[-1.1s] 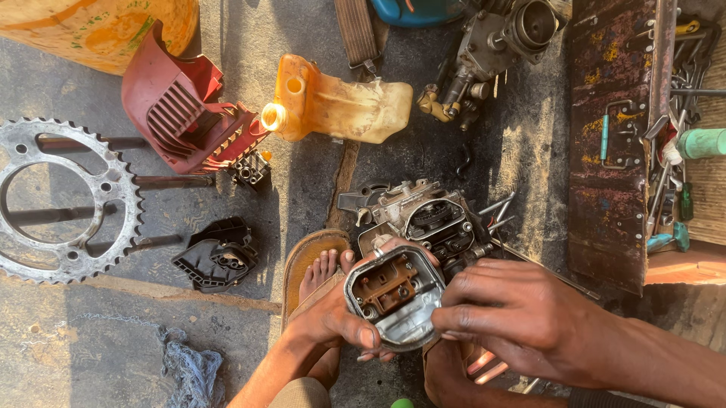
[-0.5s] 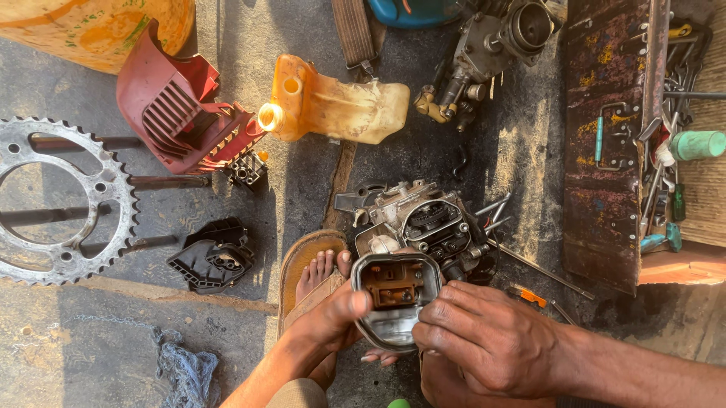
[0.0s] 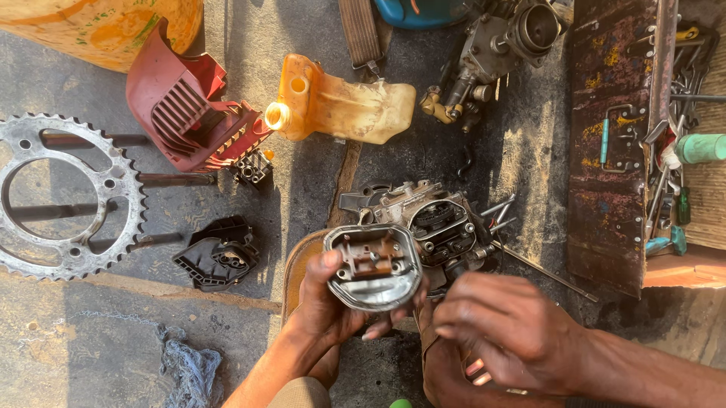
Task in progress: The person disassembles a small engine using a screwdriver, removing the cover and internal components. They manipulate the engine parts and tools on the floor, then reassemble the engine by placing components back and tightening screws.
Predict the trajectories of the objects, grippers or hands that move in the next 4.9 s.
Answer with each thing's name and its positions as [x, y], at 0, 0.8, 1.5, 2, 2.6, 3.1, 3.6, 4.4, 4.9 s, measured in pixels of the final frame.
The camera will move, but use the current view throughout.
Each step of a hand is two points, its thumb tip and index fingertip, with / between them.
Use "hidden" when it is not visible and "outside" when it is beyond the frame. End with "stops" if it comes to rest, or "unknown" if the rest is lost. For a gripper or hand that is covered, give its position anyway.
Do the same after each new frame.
silver metal valve cover with brown insert: [372, 266] [397, 262] [392, 256] [392, 258] [389, 256] [384, 253] stops
left hand: [330, 245]/[411, 258] [379, 260]/[398, 236] [396, 300]/[379, 221] [388, 300]/[374, 226] [371, 289]/[394, 240] [390, 292]/[370, 220] [396, 285]/[375, 221] [398, 285]/[377, 222] [402, 291]/[373, 216]
right hand: [445, 334]/[439, 325] [429, 321]/[419, 298] [425, 318]/[418, 296] [423, 320]/[418, 306] [444, 310]/[442, 301] [431, 323]/[419, 288] [422, 313]/[419, 285] [425, 311]/[418, 282] [429, 309]/[425, 278]

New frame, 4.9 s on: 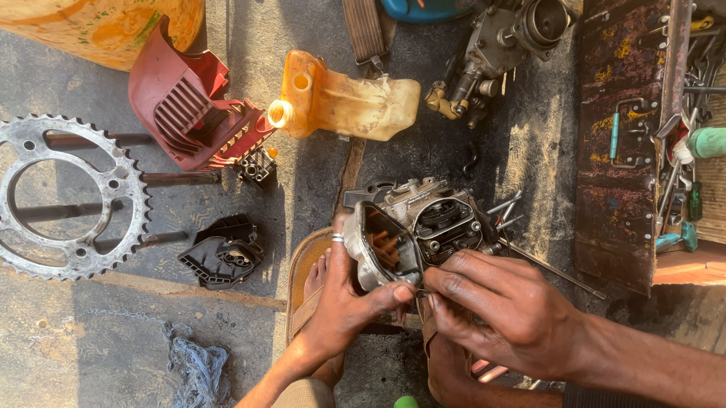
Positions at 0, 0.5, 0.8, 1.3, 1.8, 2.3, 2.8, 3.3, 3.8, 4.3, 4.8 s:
silver metal valve cover with brown insert: [382, 248] [375, 242] [385, 252] [389, 258] [383, 271] [384, 266] [383, 260] [388, 266] [381, 263] [381, 259] [380, 256]
left hand: [405, 290]/[375, 213] [382, 278]/[367, 217] [375, 291]/[380, 233] [373, 302]/[388, 245] [337, 284]/[369, 246] [338, 285]/[374, 242] [342, 286]/[369, 244] [352, 299]/[393, 261] [340, 283]/[384, 252] [368, 293]/[363, 248] [358, 285]/[389, 250]
right hand: [433, 307]/[428, 277] [437, 322]/[431, 306] [431, 324]/[428, 304] [424, 323]/[416, 299] [447, 301]/[446, 290] [427, 326]/[424, 304] [419, 321]/[413, 304] [436, 314]/[412, 304] [440, 313]/[424, 305] [421, 329]/[406, 308] [415, 316]/[404, 292]

